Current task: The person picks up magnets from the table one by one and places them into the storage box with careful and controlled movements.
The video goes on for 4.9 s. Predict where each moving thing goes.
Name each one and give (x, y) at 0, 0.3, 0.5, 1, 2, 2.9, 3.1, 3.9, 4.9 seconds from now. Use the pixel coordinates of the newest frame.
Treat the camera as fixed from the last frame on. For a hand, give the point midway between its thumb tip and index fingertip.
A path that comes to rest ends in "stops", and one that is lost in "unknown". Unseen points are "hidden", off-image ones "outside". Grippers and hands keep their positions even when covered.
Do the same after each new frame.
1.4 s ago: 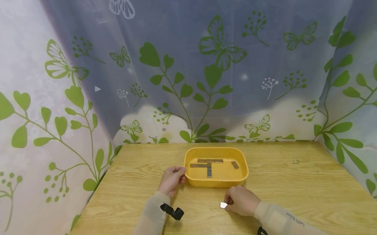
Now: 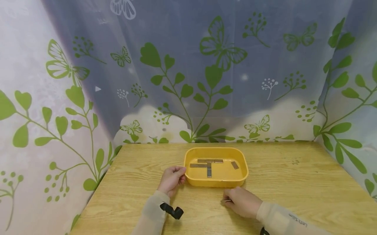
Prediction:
small silver rectangular magnet: (226, 200) (226, 201) (227, 203) (226, 203) (224, 201) (223, 170) (222, 167) (219, 162) hidden
right hand: (222, 199) (222, 200) (223, 201) (222, 202) (220, 199) (221, 171) (221, 168) (220, 162) (217, 168)

